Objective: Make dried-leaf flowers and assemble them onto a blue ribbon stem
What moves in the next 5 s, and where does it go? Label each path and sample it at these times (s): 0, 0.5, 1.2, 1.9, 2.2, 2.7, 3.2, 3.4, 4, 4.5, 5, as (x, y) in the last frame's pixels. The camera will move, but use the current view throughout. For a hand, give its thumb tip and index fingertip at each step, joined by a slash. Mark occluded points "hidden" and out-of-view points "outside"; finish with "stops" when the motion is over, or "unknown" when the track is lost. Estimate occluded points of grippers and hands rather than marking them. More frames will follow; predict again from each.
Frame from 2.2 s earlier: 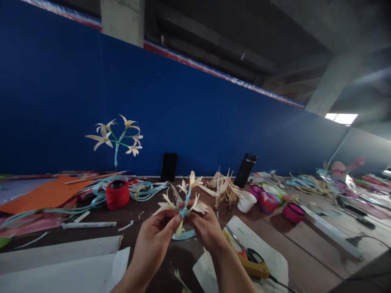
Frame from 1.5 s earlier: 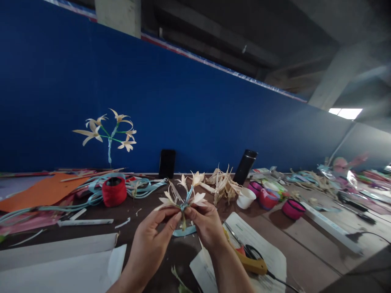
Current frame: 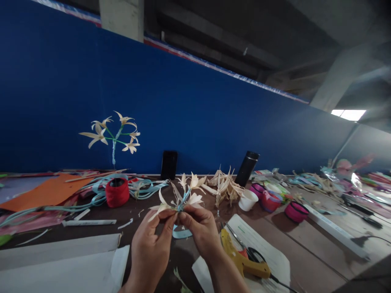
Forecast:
right hand: (180, 215)/(180, 212) (186, 209)/(180, 205) (181, 210)/(181, 214) (181, 213)/(181, 212) (182, 215)/(179, 210) (180, 216)/(179, 213) (182, 219)/(174, 215) (180, 216)/(175, 217) (182, 213)/(176, 217) (184, 216)/(177, 216) (185, 214)/(176, 220)

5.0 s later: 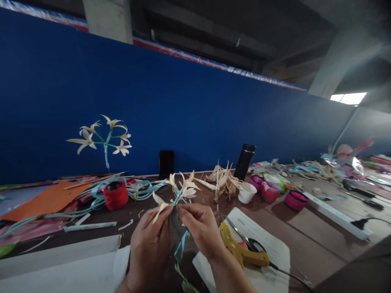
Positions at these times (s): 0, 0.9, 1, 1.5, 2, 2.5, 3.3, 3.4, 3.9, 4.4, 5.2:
left hand: (168, 217)/(173, 208) (171, 214)/(173, 210) (171, 212)/(173, 210) (172, 216)/(171, 208) (173, 215)/(172, 214) (173, 218)/(169, 212) (175, 218)/(168, 214) (175, 216)/(169, 213) (178, 217)/(175, 215) (171, 214)/(169, 217) (167, 213)/(165, 213)
right hand: (179, 211)/(171, 218) (181, 210)/(175, 214) (181, 212)/(175, 215) (178, 214)/(173, 215) (181, 218)/(174, 218) (177, 219)/(172, 216) (181, 215)/(177, 210) (181, 214)/(176, 211) (182, 213)/(178, 212) (180, 215)/(174, 214) (183, 217)/(178, 210)

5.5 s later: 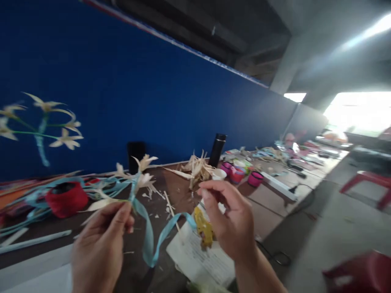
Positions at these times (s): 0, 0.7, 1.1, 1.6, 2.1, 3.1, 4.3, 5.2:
dried-leaf flower sprig with blue ribbon stem: (138, 192) (139, 193) (138, 193) (141, 190) (142, 189) (146, 191) stops
yellow hot glue gun: (204, 227) (204, 227) (205, 232) (202, 229) (179, 246) (164, 247) (168, 249) (170, 245)
right hand: (206, 198)/(201, 191) (226, 224)/(222, 216) (225, 236)/(214, 219) (226, 235)/(212, 223) (188, 237)/(187, 237) (187, 253)/(182, 253) (187, 242)/(189, 249) (186, 249)/(186, 246)

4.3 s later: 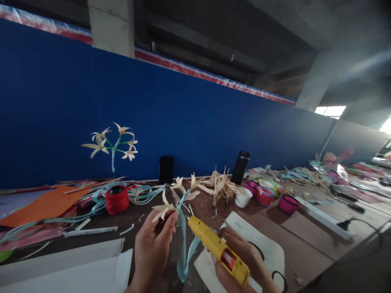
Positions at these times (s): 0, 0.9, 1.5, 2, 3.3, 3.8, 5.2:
yellow hot glue gun: (218, 248) (212, 247) (210, 244) (209, 242) (213, 244) stops
right hand: (220, 255)/(222, 262) (219, 262)/(219, 258) (221, 261)/(218, 261) (214, 256)/(213, 257) (215, 256)/(216, 260) (214, 258)/(211, 251) (217, 256)/(216, 257)

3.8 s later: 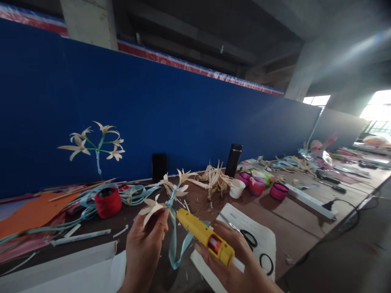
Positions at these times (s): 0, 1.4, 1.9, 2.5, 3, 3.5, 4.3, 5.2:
dried-leaf flower sprig with blue ribbon stem: (171, 198) (173, 203) (173, 203) (172, 201) (172, 200) (174, 200) (175, 202) (177, 204)
yellow hot glue gun: (205, 236) (205, 235) (205, 235) (221, 236) (212, 239) (236, 246) stops
left hand: (168, 212)/(163, 209) (169, 216)/(166, 215) (169, 216)/(166, 215) (171, 213)/(165, 212) (169, 212)/(164, 211) (171, 212)/(164, 211) (171, 213)/(164, 209) (178, 215)/(173, 212)
right hand: (207, 250)/(203, 244) (209, 248)/(208, 249) (210, 246)/(212, 249) (217, 248)/(218, 242) (226, 250)/(221, 237) (182, 209)/(178, 203) (177, 209)/(174, 208) (181, 209)/(176, 212)

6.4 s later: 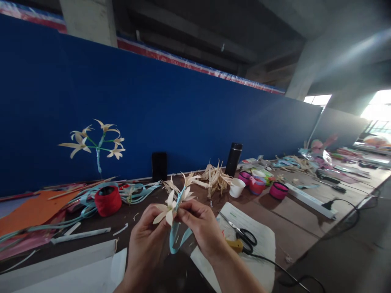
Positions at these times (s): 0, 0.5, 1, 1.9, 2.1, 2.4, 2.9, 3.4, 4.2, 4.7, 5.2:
dried-leaf flower sprig with blue ribbon stem: (178, 201) (178, 200) (178, 197) (183, 195) (184, 194) (180, 198) (176, 197) (169, 200) (166, 200) (167, 201) (171, 201)
left hand: (175, 215)/(172, 214) (175, 214)/(171, 217) (175, 215)/(173, 209) (173, 221)/(178, 207) (165, 217)/(163, 201) (171, 212)/(159, 193) (164, 208)/(151, 189) (162, 206)/(151, 188) (160, 208)/(148, 190) (161, 209)/(151, 194) (163, 212)/(152, 196)
right hand: (179, 210)/(177, 212) (179, 213)/(175, 214) (181, 208)/(177, 207) (180, 206)/(175, 204) (182, 205)/(175, 204) (179, 212)/(175, 217) (172, 211)/(170, 213) (165, 214)/(164, 217) (168, 215)/(168, 219) (166, 217)/(164, 216) (168, 214)/(161, 211)

